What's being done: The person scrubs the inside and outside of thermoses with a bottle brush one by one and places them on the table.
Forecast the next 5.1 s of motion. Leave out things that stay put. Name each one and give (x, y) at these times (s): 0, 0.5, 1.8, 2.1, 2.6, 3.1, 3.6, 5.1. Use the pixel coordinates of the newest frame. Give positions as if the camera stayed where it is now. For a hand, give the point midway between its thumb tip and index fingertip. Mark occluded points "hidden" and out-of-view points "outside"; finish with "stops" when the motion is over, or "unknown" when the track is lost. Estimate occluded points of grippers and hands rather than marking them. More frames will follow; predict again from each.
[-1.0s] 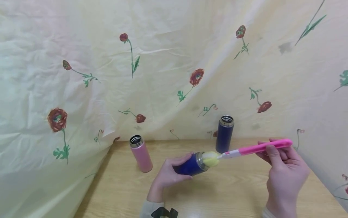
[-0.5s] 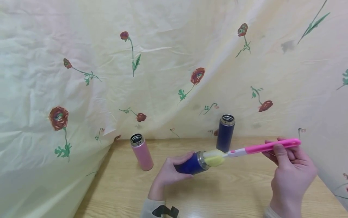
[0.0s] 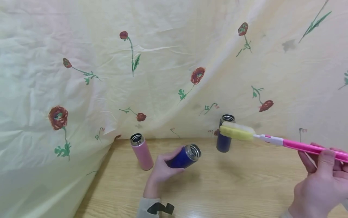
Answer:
bright blue thermos: (183, 157) (188, 160) (190, 163) (191, 162) (191, 162) (192, 163) (193, 164) (190, 159)
pink-handled bottle brush with yellow sponge: (285, 143) (263, 147) (248, 149) (249, 148) (249, 147) (249, 147) (251, 148) (254, 146)
left hand: (190, 159) (194, 162) (196, 164) (196, 165) (197, 165) (197, 166) (198, 168) (196, 162)
right hand: (335, 151) (310, 145) (285, 144) (285, 143) (285, 143) (286, 142) (289, 143) (291, 141)

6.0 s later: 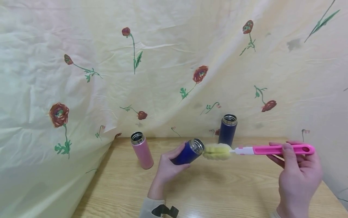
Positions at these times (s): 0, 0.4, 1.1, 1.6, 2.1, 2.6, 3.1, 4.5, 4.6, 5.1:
bright blue thermos: (187, 153) (188, 153) (190, 156) (191, 157) (191, 158) (189, 159) (192, 161) (189, 162) (191, 161) (192, 164)
pink-handled bottle brush with yellow sponge: (256, 150) (257, 153) (259, 157) (259, 159) (260, 159) (256, 155) (254, 147) (244, 145) stops
left hand: (194, 155) (194, 156) (196, 159) (197, 160) (198, 161) (197, 162) (198, 164) (193, 148) (193, 149) (196, 150)
right hand: (291, 143) (291, 145) (296, 147) (297, 147) (298, 147) (295, 144) (295, 143) (281, 147) stops

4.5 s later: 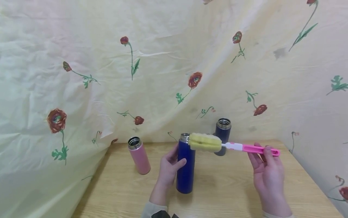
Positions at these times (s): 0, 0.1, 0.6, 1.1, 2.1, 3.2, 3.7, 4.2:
bright blue thermos: (186, 165) (188, 164) (189, 167) (188, 166) (187, 166) (186, 166) (184, 163) (180, 160)
pink-handled bottle brush with yellow sponge: (238, 147) (237, 147) (235, 147) (236, 148) (233, 148) (233, 150) (227, 155) (218, 167)
left hand: (189, 151) (190, 152) (192, 153) (191, 152) (190, 150) (189, 150) (185, 147) (180, 145)
right hand: (272, 147) (272, 147) (271, 147) (271, 148) (268, 146) (266, 147) (258, 149) (245, 152)

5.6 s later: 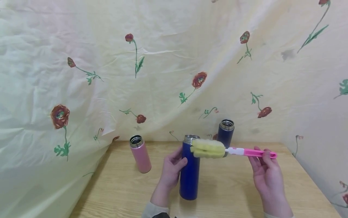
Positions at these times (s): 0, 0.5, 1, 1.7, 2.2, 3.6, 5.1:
bright blue thermos: (190, 168) (189, 169) (189, 167) (191, 166) (189, 166) (185, 161) (192, 169)
pink-handled bottle brush with yellow sponge: hidden (238, 150) (237, 151) (237, 150) (235, 150) (222, 171) (238, 151)
left hand: (193, 151) (194, 153) (196, 153) (194, 151) (192, 150) (185, 146) (193, 152)

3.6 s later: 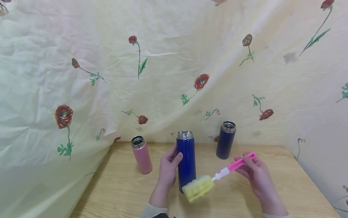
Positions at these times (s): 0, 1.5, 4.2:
bright blue thermos: (186, 162) (193, 170) (189, 164)
pink-handled bottle brush with yellow sponge: (223, 173) (240, 153) (230, 161)
left hand: (186, 147) (195, 153) (189, 148)
right hand: (248, 157) (271, 154) (260, 154)

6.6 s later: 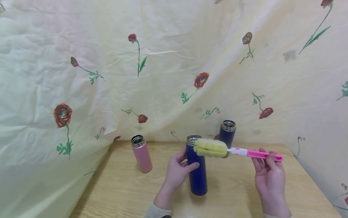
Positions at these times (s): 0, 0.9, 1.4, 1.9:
bright blue thermos: (197, 167) (193, 168) (191, 166) (189, 163)
pink-handled bottle brush with yellow sponge: (241, 152) (239, 154) (238, 156) (232, 166)
left hand: (200, 154) (197, 153) (193, 150) (190, 148)

